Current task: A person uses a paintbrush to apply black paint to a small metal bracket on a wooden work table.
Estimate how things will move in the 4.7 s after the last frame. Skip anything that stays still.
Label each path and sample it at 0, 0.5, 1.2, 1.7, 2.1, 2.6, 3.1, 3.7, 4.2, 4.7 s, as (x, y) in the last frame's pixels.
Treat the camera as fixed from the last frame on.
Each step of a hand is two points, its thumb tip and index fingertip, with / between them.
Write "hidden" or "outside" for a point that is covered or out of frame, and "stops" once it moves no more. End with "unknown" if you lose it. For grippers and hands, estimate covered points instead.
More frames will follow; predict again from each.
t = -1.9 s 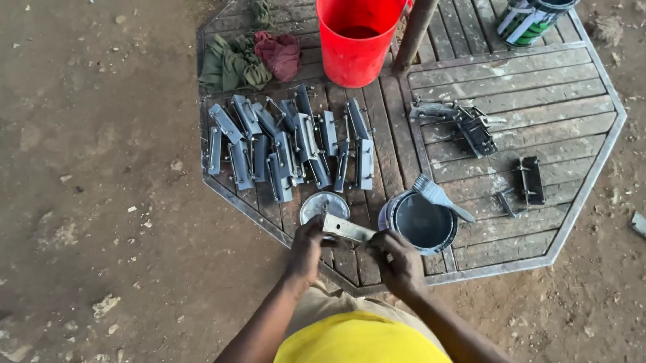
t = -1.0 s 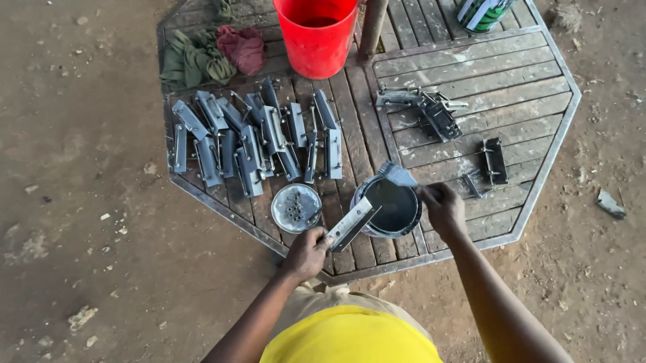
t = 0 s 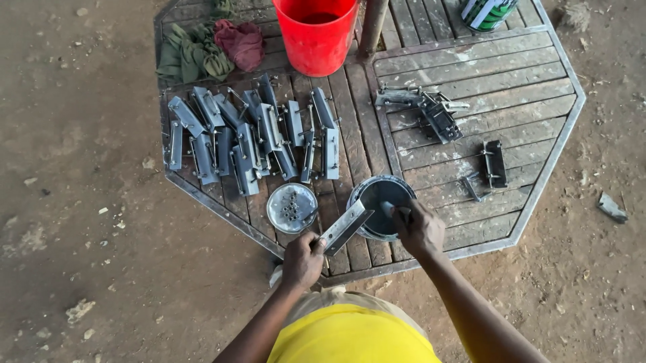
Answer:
paintbrush: (396, 212) (389, 226) (373, 217) (365, 213) (415, 206) (360, 246) (374, 231) (371, 246) (383, 235) (409, 203)
left hand: (322, 242)/(322, 247) (321, 244)/(323, 246) (317, 229)/(315, 233) (317, 226)/(316, 229) (324, 235)/(322, 241) (324, 240)/(318, 244) (320, 238)/(315, 241) (320, 236)/(318, 240) (320, 239)/(318, 243) (324, 238)/(323, 241)
right hand: (393, 211)/(400, 209) (391, 237)/(391, 232) (393, 219)/(389, 215) (377, 214)/(376, 212) (426, 205)/(426, 204) (365, 246)/(365, 251) (381, 234)/(380, 241) (381, 246)/(384, 250) (390, 226)/(395, 235) (421, 199)/(422, 202)

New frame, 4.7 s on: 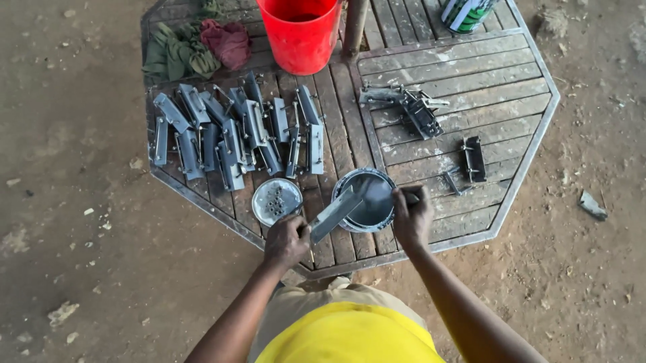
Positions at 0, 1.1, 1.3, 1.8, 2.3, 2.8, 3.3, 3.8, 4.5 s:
metal angle bracket with holes: (336, 214) (330, 208) (329, 210) (326, 208) (329, 207) (325, 208) stops
paintbrush: (388, 194) (383, 176) (357, 196) (339, 202) (363, 185) (373, 204) (371, 210) (382, 203) (366, 194)
left hand: (307, 230)/(306, 233) (302, 220)/(301, 222) (302, 218)/(300, 221) (302, 217)/(299, 219) (303, 217)/(300, 220) (297, 217)/(296, 221) (296, 217)/(295, 222) (296, 215)/(295, 218) (297, 212)/(297, 215)
right hand: (398, 189)/(400, 192) (392, 180)/(390, 173) (369, 196)/(362, 191) (348, 205)/(347, 199) (377, 185)/(375, 186) (372, 199)/(379, 200) (376, 217)/(373, 214) (391, 211)/(387, 214) (386, 194)/(384, 192)

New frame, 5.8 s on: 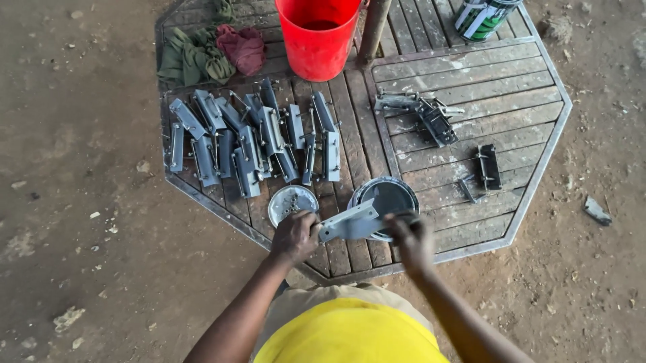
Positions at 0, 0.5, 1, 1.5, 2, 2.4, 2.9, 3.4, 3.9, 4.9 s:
metal angle bracket with holes: (347, 220) (348, 221) (349, 223) (347, 225) (347, 226) (348, 226) (348, 225) (346, 224) (346, 217) (364, 218)
paintbrush: (376, 226) (359, 236) (349, 246) (395, 222) (374, 232) (335, 267) (375, 244) (399, 216) (414, 195) (397, 211)
left hand: (318, 228)/(316, 229) (316, 232)/(313, 233) (317, 235)/(313, 235) (316, 237)/(314, 239) (319, 240)/(315, 240) (320, 237)/(316, 243) (316, 243)/(314, 243) (319, 240)/(317, 240) (318, 227)/(316, 229) (342, 237)/(350, 234)
right hand: (385, 217)/(388, 223) (369, 230)/(371, 236) (357, 239)/(360, 244) (410, 214)/(409, 224) (367, 253)/(371, 253) (334, 276)/(337, 280) (391, 237)/(390, 245) (413, 210)/(414, 216) (433, 194)/(432, 197) (413, 209)/(412, 213)

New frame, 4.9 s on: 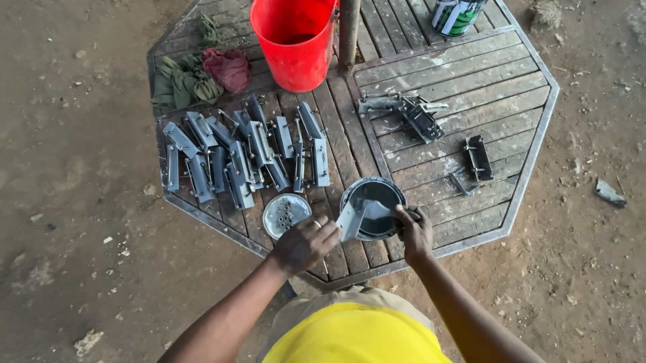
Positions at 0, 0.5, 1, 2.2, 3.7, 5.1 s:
metal angle bracket with holes: (349, 220) (335, 207) (331, 210) (333, 218) (334, 217) (348, 217)
paintbrush: (385, 211) (381, 211) (381, 220) (386, 212) (403, 218) (364, 211)
left hand: (329, 240)/(336, 236) (313, 215)/(311, 221) (308, 218)/(303, 225) (311, 224)/(309, 229) (310, 222)/(307, 228) (325, 234)/(324, 240)
right hand: (400, 207)/(400, 211) (381, 205)/(388, 206) (379, 221)/(385, 221) (411, 209)/(407, 216) (427, 215)/(422, 223) (383, 194)/(382, 209)

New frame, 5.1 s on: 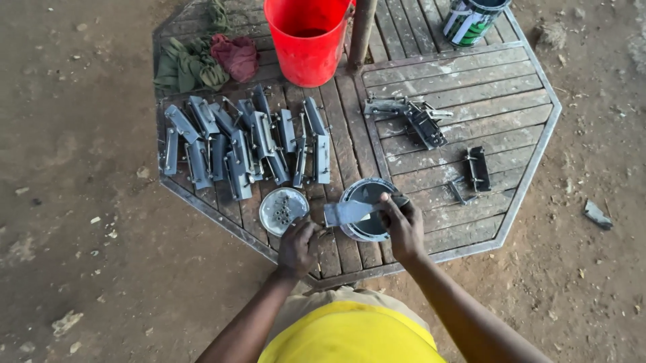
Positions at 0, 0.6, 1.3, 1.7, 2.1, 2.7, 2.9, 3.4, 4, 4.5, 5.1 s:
paintbrush: (363, 210) (368, 207) (395, 204) (361, 234) (397, 211) (387, 213) (379, 226) (380, 213) (374, 212) (355, 220) (355, 222)
left hand: (322, 230)/(320, 235) (314, 227)/(316, 234) (315, 232)/(315, 240) (314, 240)/(313, 246) (315, 244)/(313, 251) (317, 245)/(316, 252) (315, 245)/(314, 252) (321, 241)/(314, 251) (318, 240)/(316, 249) (317, 238)/(315, 247) (316, 235)/(316, 248)
right hand: (384, 194)/(382, 209) (391, 190)/(390, 204) (411, 194)/(408, 202) (370, 241)/(369, 244) (402, 207)/(402, 209) (385, 216)/(390, 216) (381, 239)/(379, 236) (405, 205)/(401, 212) (394, 195)/(390, 207) (377, 206)/(373, 215) (379, 208)/(373, 216)

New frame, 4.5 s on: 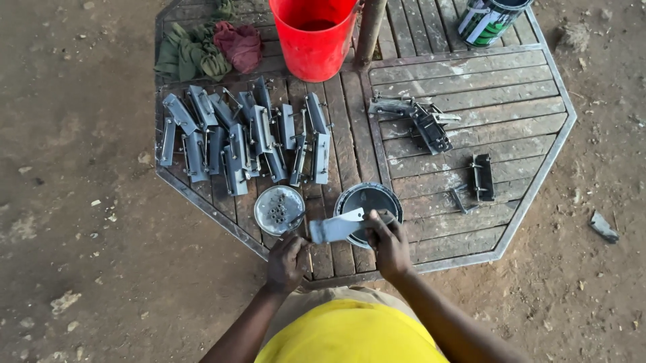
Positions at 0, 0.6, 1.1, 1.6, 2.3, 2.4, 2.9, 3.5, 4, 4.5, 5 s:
paintbrush: (348, 227) (348, 229) (373, 215) (386, 217) (369, 223) (357, 229) (364, 228) (355, 225) (372, 227) (393, 216) (370, 227)
left hand: (308, 243)/(305, 251) (307, 240)/(306, 253) (310, 240)/(307, 252) (310, 239)/(305, 249) (310, 232)/(307, 234) stops
right hand: (372, 213)/(367, 223) (374, 216)/(367, 224) (395, 204)/(393, 216) (409, 209)/(403, 218) (393, 217)/(385, 224) (375, 217)/(372, 227) (377, 216)/(375, 227) (379, 210)/(376, 222) (395, 218)/(389, 228) (422, 214)/(414, 219) (376, 242)/(375, 252)

